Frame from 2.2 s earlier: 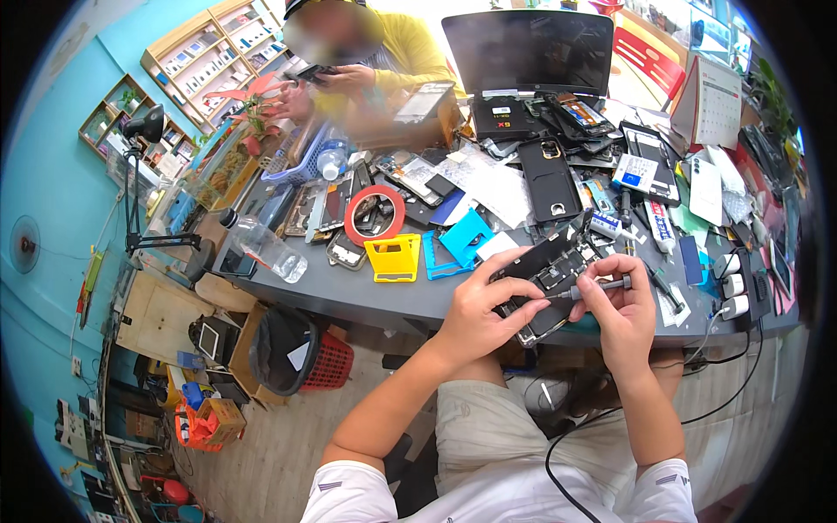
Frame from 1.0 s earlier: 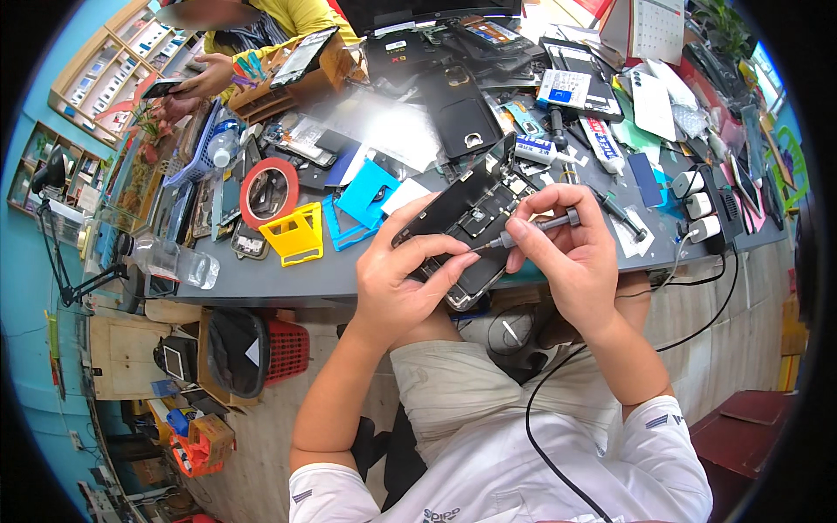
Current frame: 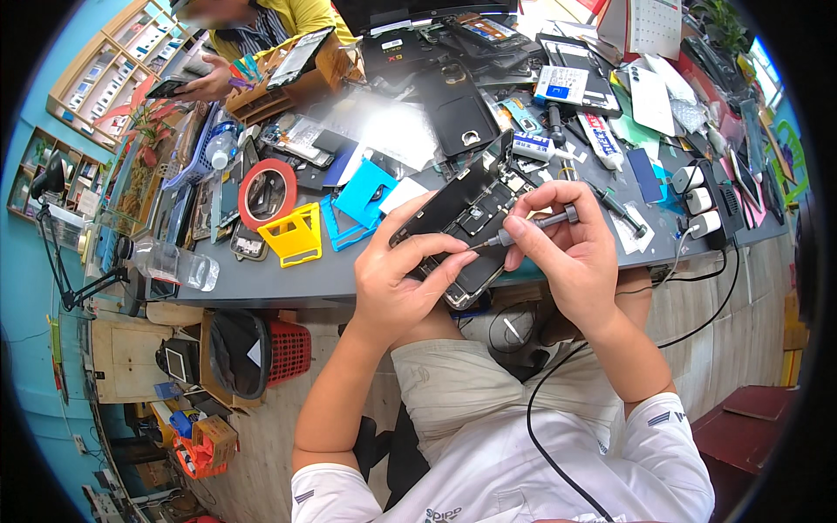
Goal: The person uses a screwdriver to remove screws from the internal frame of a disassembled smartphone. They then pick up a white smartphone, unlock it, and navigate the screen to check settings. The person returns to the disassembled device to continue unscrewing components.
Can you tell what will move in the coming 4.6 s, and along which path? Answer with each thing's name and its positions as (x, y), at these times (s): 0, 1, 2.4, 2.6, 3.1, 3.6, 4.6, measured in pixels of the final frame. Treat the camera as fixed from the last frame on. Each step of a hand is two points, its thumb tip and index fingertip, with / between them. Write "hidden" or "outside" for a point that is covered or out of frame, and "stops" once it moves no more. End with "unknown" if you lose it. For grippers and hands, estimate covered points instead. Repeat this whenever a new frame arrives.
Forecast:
grey precision screwdriver: (527, 229) (526, 228) (560, 173) (559, 175) (556, 175) (513, 168) (510, 152)
right hand: (513, 227)/(530, 199) (514, 228)/(531, 200) (537, 171)/(549, 146) (534, 173)/(545, 150) (532, 176)/(542, 152) (487, 189)/(498, 148) (500, 181)/(508, 146)

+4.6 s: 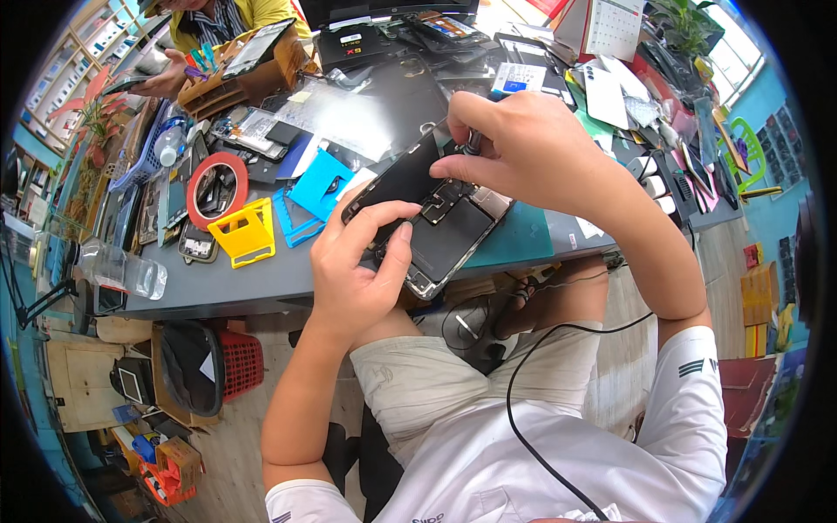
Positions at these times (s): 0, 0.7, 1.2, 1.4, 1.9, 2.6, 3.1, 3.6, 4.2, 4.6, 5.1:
grey precision screwdriver: (472, 141) (475, 149) (479, 148) (490, 148) (486, 245) (481, 254) (483, 260) (481, 266) (486, 279) (505, 245) (494, 217)
left hand: (401, 228)/(409, 206) (404, 229)/(413, 208) (406, 229)/(412, 210) (406, 228)/(412, 209) (408, 227)/(412, 209) (406, 228)/(412, 209) (405, 226)/(413, 207) (405, 226)/(413, 204) (405, 225)/(412, 205) (408, 238)/(414, 212) (428, 245)/(423, 222)
right hand: (462, 170)/(470, 135) (456, 173)/(467, 136) (454, 173)/(464, 134) (467, 172)/(484, 136) (457, 262)/(480, 222) (454, 270)/(479, 229) (454, 274)/(487, 235) (450, 283)/(486, 242) (450, 290)/(492, 261) (478, 253)/(519, 219) (472, 222)/(504, 191)

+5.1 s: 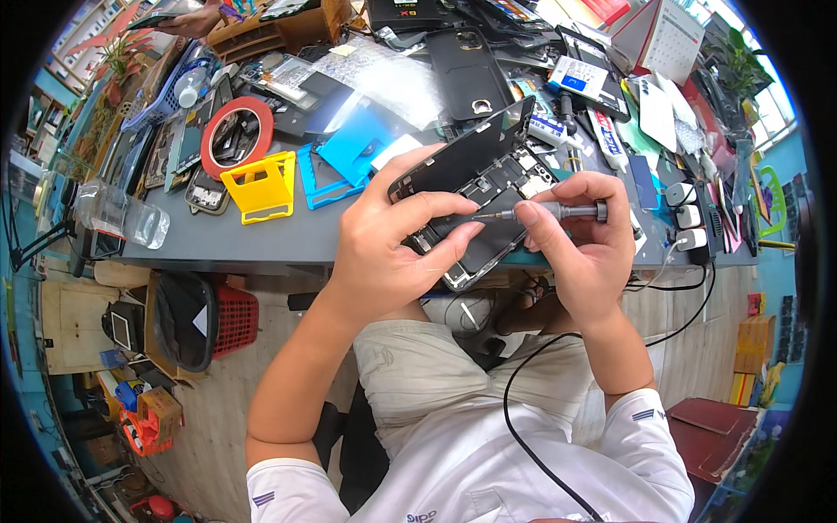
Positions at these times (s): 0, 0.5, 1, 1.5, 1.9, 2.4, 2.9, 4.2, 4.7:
grey precision screwdriver: (543, 213) (544, 213) (543, 215) (544, 214) (544, 214) (545, 213) (575, 198) (585, 153) (582, 152)
left hand: (466, 230)/(467, 204) (464, 229)/(467, 207) (464, 229)/(470, 208) (464, 228)/(469, 206) (464, 227)/(470, 206) (466, 229)/(472, 207) (466, 233)/(470, 199) (424, 218)/(457, 195) (424, 218)/(457, 194)

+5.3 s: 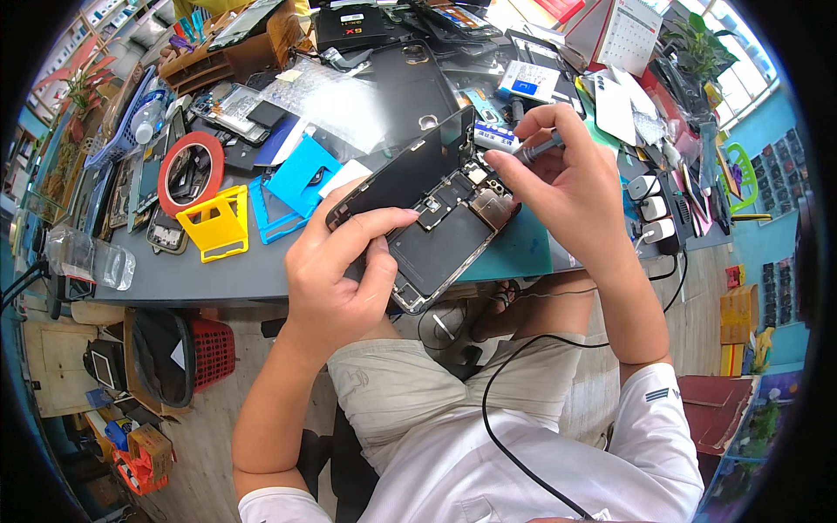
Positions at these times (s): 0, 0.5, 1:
grey precision screwdriver: (526, 154) (497, 141) (505, 140)
right hand: (497, 158)/(524, 135) (474, 167)/(488, 126) (484, 161)/(501, 124)

